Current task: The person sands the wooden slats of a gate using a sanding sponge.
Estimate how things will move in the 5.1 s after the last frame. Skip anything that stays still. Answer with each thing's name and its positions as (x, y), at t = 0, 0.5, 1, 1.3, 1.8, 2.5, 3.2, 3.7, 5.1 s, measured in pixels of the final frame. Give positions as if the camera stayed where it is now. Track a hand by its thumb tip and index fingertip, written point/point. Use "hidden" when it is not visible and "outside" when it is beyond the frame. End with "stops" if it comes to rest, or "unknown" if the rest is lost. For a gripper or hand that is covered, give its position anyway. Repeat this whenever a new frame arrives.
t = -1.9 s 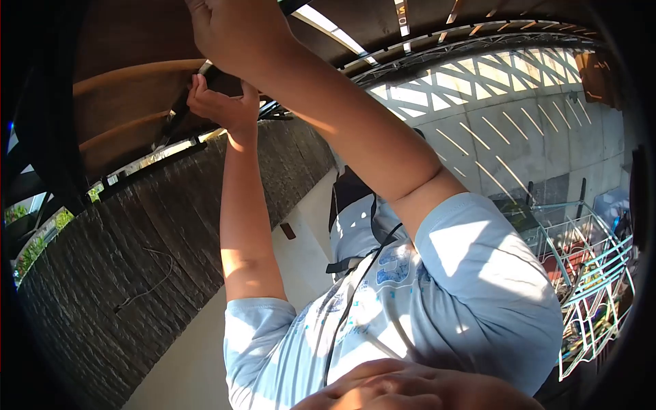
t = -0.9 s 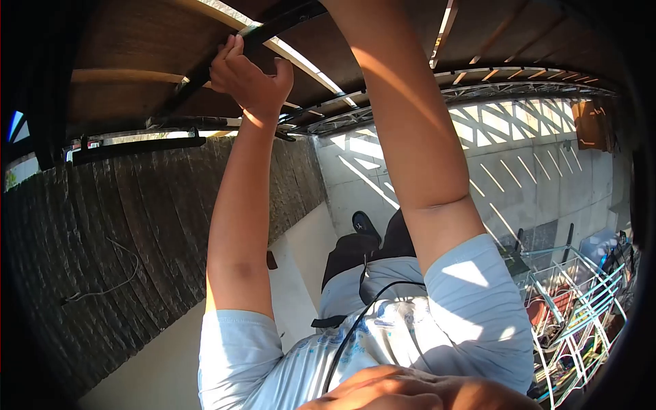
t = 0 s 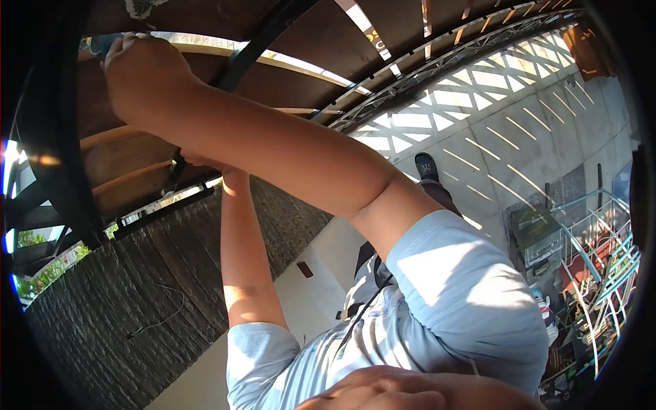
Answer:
blue and brown sanding pad: (101, 45) (132, 44) (92, 49) (121, 39) (91, 47) (140, 41) (170, 40) (153, 42) (149, 55)
right hand: (123, 69)/(134, 50) (130, 73)/(148, 46) (118, 65)/(124, 41) (131, 60)/(138, 40) (109, 67)/(115, 45) (143, 62)/(149, 43) (169, 63)/(173, 44) (148, 65)/(161, 54) (172, 82)/(167, 47)

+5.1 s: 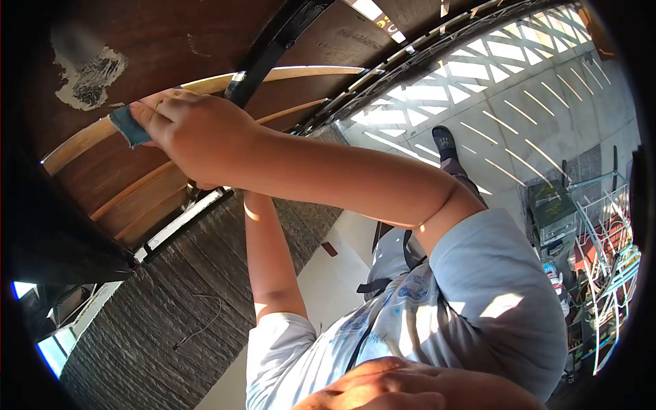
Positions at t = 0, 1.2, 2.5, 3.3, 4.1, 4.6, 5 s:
left hand: (243, 135)/(211, 154) (229, 149)/(203, 156) (236, 152)/(206, 153) (229, 151)/(201, 154) (227, 151)/(201, 154) (227, 139)/(204, 150) (214, 135)/(198, 151)
right hand: (168, 147)/(147, 108) (114, 140)/(160, 128) (87, 118)/(115, 88) (159, 105)/(201, 105) (149, 117)/(152, 103) (122, 130)/(124, 114) (109, 135)/(111, 122)

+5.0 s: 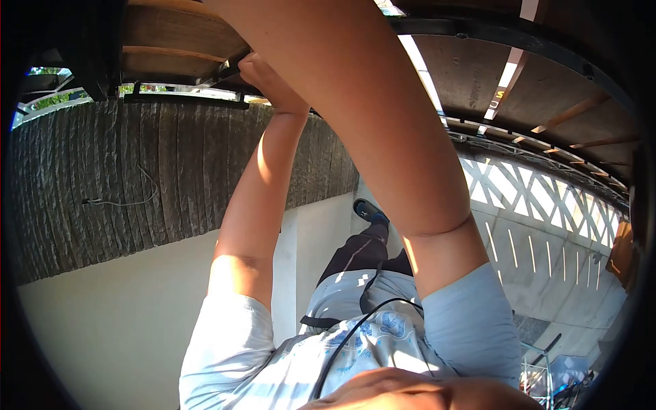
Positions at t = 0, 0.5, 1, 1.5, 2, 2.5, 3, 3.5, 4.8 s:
blue and brown sanding pad: hidden hidden hidden hidden outside (384, 98) (394, 235) (367, 203) (224, 24)
left hand: (299, 39)/(273, 39) (304, 57)/(272, 42) (304, 57)/(279, 41) (309, 53)/(275, 40) (303, 63)/(272, 40) (262, 228)/(272, 201) (95, 327)/(91, 328) (195, 239)/(215, 223) (223, 74)/(205, 65)
right hand: outside outside outside outside outside (412, 98)/(390, 87) (398, 236)/(396, 232) (369, 206)/(369, 200) (238, 50)/(214, 28)

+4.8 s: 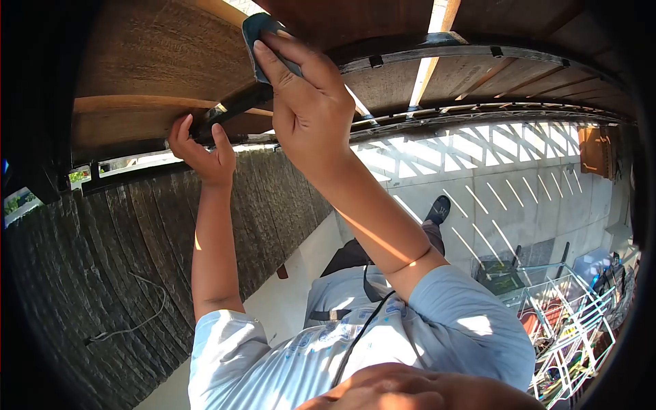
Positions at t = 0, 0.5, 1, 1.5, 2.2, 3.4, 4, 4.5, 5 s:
blue and brown sanding pad: (262, 39) (244, 17) (217, 12) (243, 12) (255, 21) hidden hidden hidden hidden
left hand: (216, 123)/(189, 115) (225, 130)/(198, 118) (227, 123)/(198, 117) (230, 120)/(198, 118) (227, 120)/(199, 118) (227, 120)/(199, 117) (225, 121)/(198, 119) stops
right hand: (279, 79)/(255, 43) (234, 52)/(236, 17) (217, 33)/outside (240, 32)/(247, 11) (241, 34)/(250, 17) (241, 25)/(242, 1) (243, 24)/(238, 1) (213, 29)/outside (236, 20)/outside

